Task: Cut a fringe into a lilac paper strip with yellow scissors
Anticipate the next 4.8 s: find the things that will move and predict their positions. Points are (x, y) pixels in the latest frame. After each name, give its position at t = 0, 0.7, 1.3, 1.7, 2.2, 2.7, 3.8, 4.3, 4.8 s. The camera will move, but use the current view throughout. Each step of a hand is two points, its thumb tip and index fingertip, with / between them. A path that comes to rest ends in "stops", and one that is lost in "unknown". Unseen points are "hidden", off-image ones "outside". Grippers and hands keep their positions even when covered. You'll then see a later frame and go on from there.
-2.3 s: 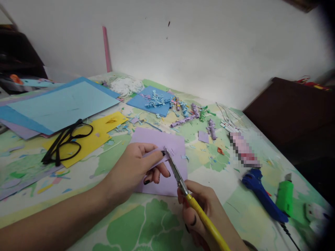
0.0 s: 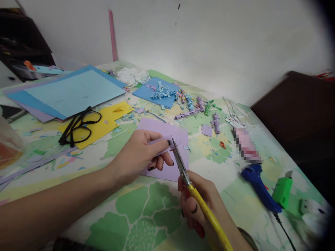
scissors with yellow and red handles: (189, 185) (195, 182) (207, 178) (206, 167) (211, 156) (216, 158) stops
fringed lilac paper strip: (165, 144) (172, 140) (168, 139) (169, 139) (177, 147) (190, 175) (183, 178) (183, 182) (181, 182)
left hand: (172, 144)/(171, 160) (176, 142)/(175, 157) (173, 141)/(174, 142) (173, 140)/(172, 146) (171, 151)/(176, 149) (170, 178)/(193, 171) (185, 179)/(186, 178) (184, 182)/(185, 181) (186, 180)/(183, 173)
right hand: (185, 201)/(181, 195) (173, 204)/(184, 191) (203, 205)/(195, 187) (200, 173)/(200, 168) (209, 163)/(201, 160) (202, 169)/(188, 167) (186, 181)/(179, 183) (193, 175)/(193, 183) (228, 157)/(221, 155)

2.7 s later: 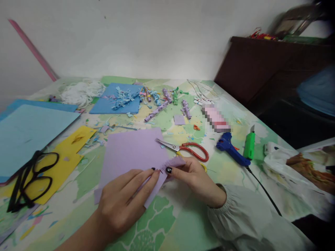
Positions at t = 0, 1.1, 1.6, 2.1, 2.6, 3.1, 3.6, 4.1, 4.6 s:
fringed lilac paper strip: (162, 178) (161, 180) (162, 184) (158, 187) (153, 186) (152, 184) (152, 183) (154, 180) (162, 178)
left hand: (148, 187)/(162, 174) (163, 180)/(164, 179) (163, 183)/(164, 181) (161, 182)/(158, 177) (152, 184)/(151, 176) (156, 185)/(153, 177) (158, 183)/(154, 177) (155, 180)/(156, 173) (157, 172)/(166, 167)
right hand: (167, 169)/(159, 171) (164, 182)/(158, 187) (169, 173)/(171, 181) (192, 145)/(186, 145) (195, 145)/(196, 144) (191, 150)/(195, 149) (191, 152)/(194, 150) (179, 171)/(180, 143) (176, 172)/(175, 176)

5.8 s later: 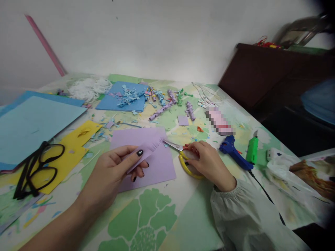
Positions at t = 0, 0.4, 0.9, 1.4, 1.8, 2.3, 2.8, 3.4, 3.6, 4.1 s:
scissors with yellow and red handles: (184, 150) (183, 151) (185, 152) (180, 178) (179, 179) (176, 181) stops
fringed lilac paper strip: (144, 151) (140, 146) (137, 144) (138, 149) (139, 150) stops
left hand: (146, 153)/(146, 156) (143, 148)/(143, 153) (139, 145)/(140, 151) (141, 147)/(137, 156) (142, 149)/(139, 156) (143, 149)/(140, 156) (141, 149)/(136, 155) (142, 149)/(137, 156) stops
right hand: (190, 160)/(187, 152) (190, 159)/(190, 151) (189, 171)/(178, 156) (178, 202)/(183, 191) (171, 204)/(179, 191) (166, 200)/(177, 191) (170, 204)/(176, 191) (168, 209)/(175, 192) (167, 207)/(175, 192) (165, 204)/(173, 190)

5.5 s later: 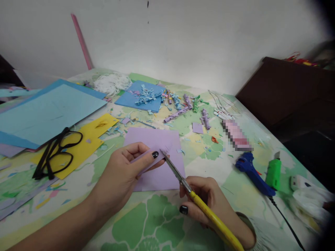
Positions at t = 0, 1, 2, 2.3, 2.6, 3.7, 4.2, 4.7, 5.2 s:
right hand: (176, 219)/(188, 205) (174, 220)/(188, 206) (179, 215)/(184, 203) (176, 214)/(185, 204) (176, 216)/(186, 206) (174, 217)/(184, 203) (173, 220)/(186, 205) (184, 219)/(182, 204) (185, 219)/(183, 204)

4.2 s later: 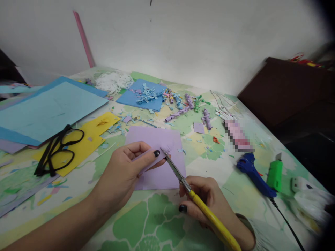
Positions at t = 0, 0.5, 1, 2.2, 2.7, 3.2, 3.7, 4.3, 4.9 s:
right hand: (174, 219)/(187, 204) (186, 219)/(184, 203) (188, 219)/(184, 203) (180, 215)/(187, 204) (177, 217)/(186, 204) (189, 222)/(183, 204) (183, 221)/(185, 205) (186, 216)/(186, 203) (186, 218)/(185, 203)

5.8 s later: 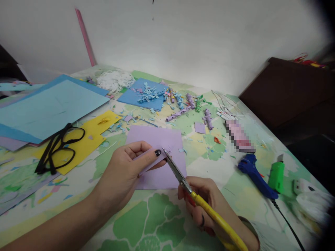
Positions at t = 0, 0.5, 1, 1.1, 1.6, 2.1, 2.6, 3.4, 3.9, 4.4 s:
right hand: (188, 219)/(183, 202) (194, 220)/(182, 203) (179, 219)/(183, 203) (179, 220)/(184, 203) (182, 221)/(183, 203) (175, 221)/(183, 202) (180, 215)/(182, 202) (187, 220)/(181, 204) (181, 219)/(183, 203) (175, 223)/(183, 204)

